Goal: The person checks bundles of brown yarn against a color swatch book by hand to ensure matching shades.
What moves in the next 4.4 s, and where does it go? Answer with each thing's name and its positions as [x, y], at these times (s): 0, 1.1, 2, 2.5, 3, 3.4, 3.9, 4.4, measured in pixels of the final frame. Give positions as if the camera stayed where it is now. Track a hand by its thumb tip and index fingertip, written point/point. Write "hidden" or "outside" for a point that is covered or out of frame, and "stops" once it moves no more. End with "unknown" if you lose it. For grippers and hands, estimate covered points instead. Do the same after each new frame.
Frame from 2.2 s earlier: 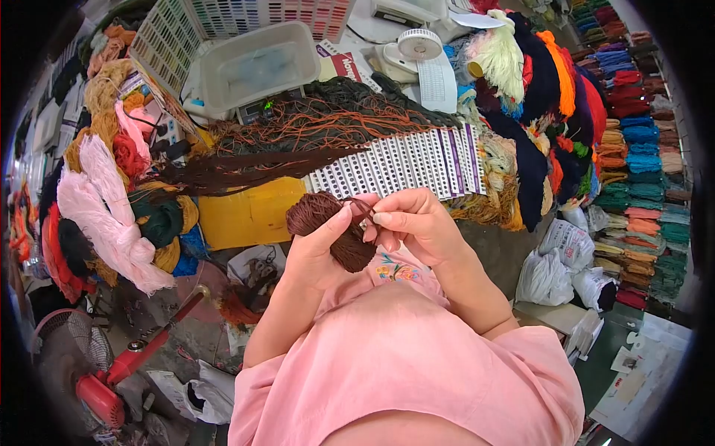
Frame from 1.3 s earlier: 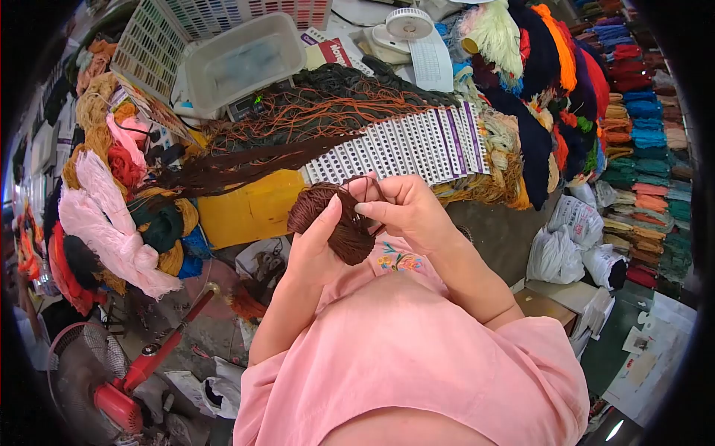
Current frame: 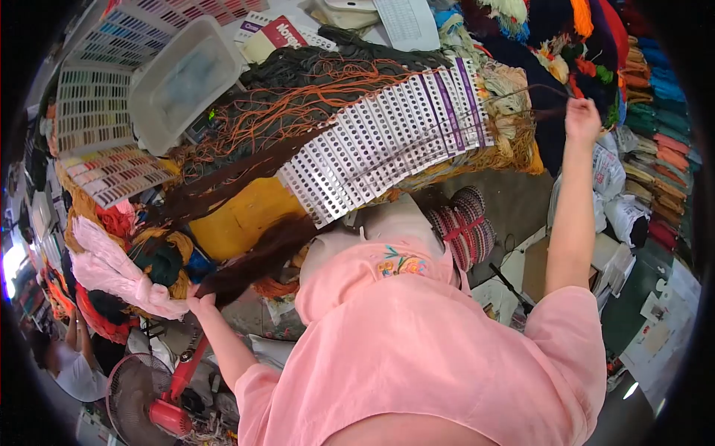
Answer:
brown yarn bundle: [251, 265] [308, 150] [305, 140] [315, 146] [232, 228] [252, 222] [239, 273] [231, 287]
brown yarn strands: [525, 95] [391, 91] [387, 93] [390, 94] [278, 154] hidden hidden hidden
left hand: [191, 279]/[194, 270] [344, 121]/[345, 120] [314, 130]/[317, 125] [340, 133]/[339, 138] [166, 217]/[175, 206] [248, 212]/[274, 191] [244, 262]/[265, 240] [235, 282]/[259, 255]
right hand: [576, 94]/[573, 97] [358, 136]/[351, 118] [352, 131]/[351, 116] [352, 127]/[346, 114] [346, 135]/[343, 114] [283, 206]/[282, 211] [279, 260]/[270, 265] [267, 279]/[258, 280]

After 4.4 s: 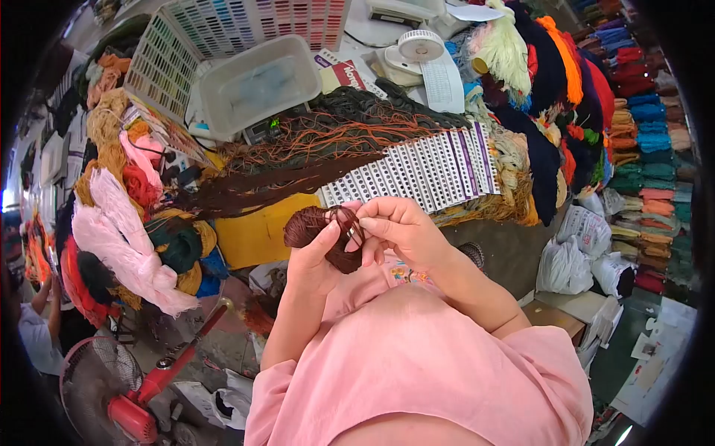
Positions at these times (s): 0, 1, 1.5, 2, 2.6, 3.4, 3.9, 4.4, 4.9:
brown yarn bundle: [318, 233] [336, 233] [359, 219] [380, 192] [326, 199] [360, 173] [367, 163] [260, 233] [289, 224]
brown yarn strands: [346, 216] [363, 208] [388, 194] [419, 170] [431, 151] [437, 139] [437, 139] [323, 179] hidden
left hand: [331, 224]/[355, 208] [326, 207]/[362, 196] [355, 194]/[383, 183] [366, 172]/[366, 183] [325, 177]/[329, 176] [393, 160]/[393, 161] [398, 156]/[398, 160] [196, 210]/[194, 201] [283, 231]/[280, 229]
right hand: [366, 222]/[353, 226] [368, 224]/[362, 217] [391, 212]/[383, 212] [440, 169]/[438, 167] [468, 138]/[465, 137] [404, 166]/[399, 153] [404, 159]/[398, 151] [394, 164]/[392, 150] [404, 120]/[405, 105]

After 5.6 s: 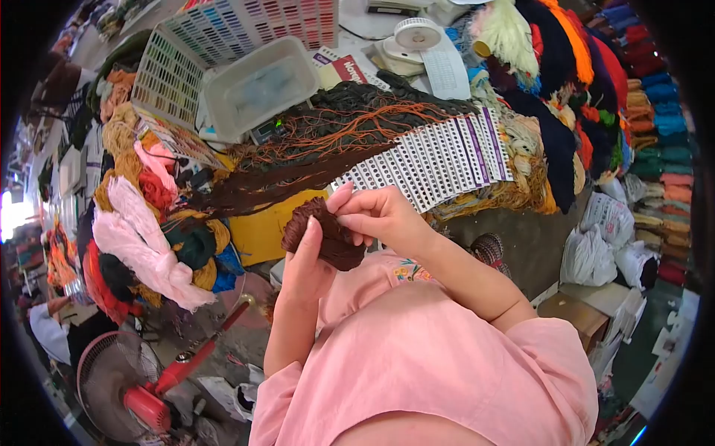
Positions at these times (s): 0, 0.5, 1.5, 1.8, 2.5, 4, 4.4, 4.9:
brown yarn bundle: [324, 232] [306, 253] [295, 263] [296, 265] [297, 268] [284, 251] [365, 162] [378, 154]
brown yarn strands: hidden hidden [319, 229] [320, 225] [308, 225] hidden [452, 123] [455, 123]
left hand: [311, 219]/[347, 194] [280, 234]/[324, 207] [278, 246]/[313, 223] [283, 249]/[316, 221] [278, 256]/[317, 221] [265, 226]/[272, 221] [404, 147]/[404, 153] [409, 143]/[410, 145]
right hand: [345, 217]/[338, 221] [325, 243]/[312, 234] [312, 255]/[304, 247] [315, 252]/[308, 248] [310, 250]/[304, 251] [526, 110]/[524, 109] [416, 143]/[415, 144] [417, 153]/[413, 142]

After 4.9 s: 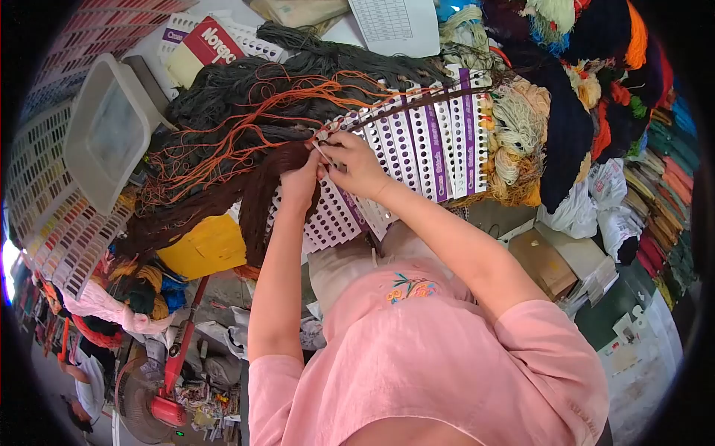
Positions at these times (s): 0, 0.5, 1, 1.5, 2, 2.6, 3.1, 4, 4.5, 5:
brown yarn bundle: [268, 187] [263, 195] [214, 239] [221, 324] [224, 385] [222, 393] [227, 396] [232, 397] [233, 399] [239, 408]
brown yarn strands: [402, 106] [394, 112] [257, 179] hidden hidden hidden hidden hidden hidden hidden
brown yarn strands: hidden hidden hidden hidden hidden [230, 396] [233, 397] [238, 399] [242, 401] [248, 408]
left hand: [318, 151]/[320, 153] [279, 178]/[286, 164] [173, 220]/[178, 226] [190, 314]/[205, 294] [224, 383]/[238, 370] [223, 391]/[230, 384] [231, 400]/[236, 384] [222, 394]/[232, 386] [226, 398]/[238, 387] [232, 413]/[245, 389]
right hand: [331, 169]/[324, 150] [330, 154]/[327, 141] [319, 165]/[321, 134] [279, 251]/[282, 245] [245, 388]/[234, 385] [245, 401]/[243, 401] [242, 402]/[237, 401] [255, 404]/[246, 401] [260, 406]/[255, 404] [252, 412]/[246, 409]

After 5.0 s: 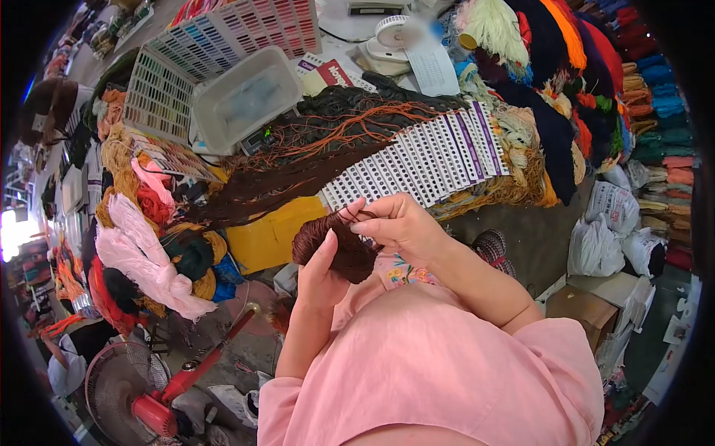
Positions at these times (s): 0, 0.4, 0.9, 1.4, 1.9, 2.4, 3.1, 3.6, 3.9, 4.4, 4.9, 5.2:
brown yarn bundle: [334, 246] [338, 241] [317, 233] [283, 244] [364, 166] [367, 162] [366, 158] [290, 201] [326, 189] [327, 210] [325, 220] [329, 221]
brown yarn strands: [360, 214] [368, 212] [432, 164] [452, 129] [461, 114] [461, 115] [418, 121] hidden hidden hidden hidden hidden
left hand: [332, 231]/[357, 207] [344, 230]/[359, 204] [257, 213]/[257, 214] [259, 219]/[264, 210] [407, 149]/[404, 152] [402, 148]/[403, 151] [371, 141]/[371, 144] [303, 164]/[315, 161] [341, 160]/[366, 150] [335, 187]/[362, 174] [333, 198]/[356, 185] [340, 205]/[361, 191]
right hand: [359, 228]/[351, 228] [375, 227]/[367, 230] [484, 124]/[476, 118] [532, 96]/[528, 95] [414, 145]/[413, 139] [414, 150]/[409, 138] [404, 150]/[401, 135] [413, 156]/[412, 141] [366, 170]/[361, 172] [374, 179]/[362, 183] [370, 201]/[362, 200] [374, 201]/[363, 201]

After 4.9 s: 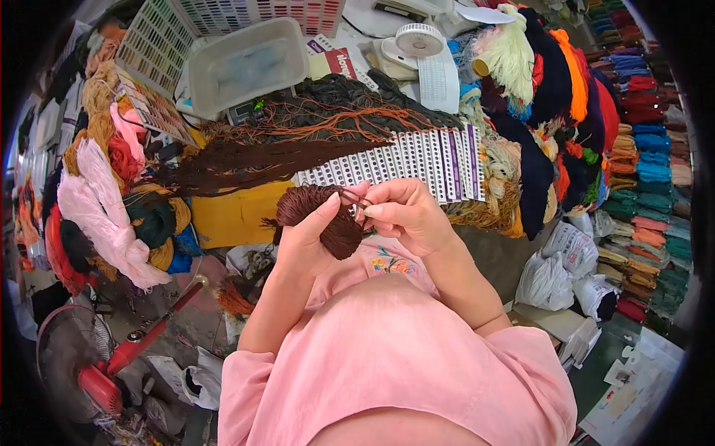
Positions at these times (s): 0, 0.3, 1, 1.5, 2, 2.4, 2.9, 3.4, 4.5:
brown yarn bundle: [318, 219] [323, 222] [326, 235] [325, 237] [323, 215] [241, 242] [341, 159] [356, 151] [283, 168]
brown yarn strands: [353, 197] [359, 202] [369, 203] [367, 204] [396, 187] [523, 167] [453, 134] [452, 137] [343, 147]
left hand: [333, 198]/[357, 190] [339, 207]/[363, 198] [335, 219]/[358, 193] [326, 218]/[357, 189] [310, 190]/[310, 198] [165, 239]/[168, 231] [392, 145]/[392, 148] [403, 147]/[404, 147] [232, 120]/[235, 121]
right hand: [373, 211]/[364, 208] [378, 213]/[366, 210] [358, 216]/[350, 213] [370, 217]/[367, 215] [434, 183]/[431, 174] [587, 179]/[585, 181] [415, 144]/[414, 144] [410, 160]/[409, 144] [399, 156]/[401, 142]

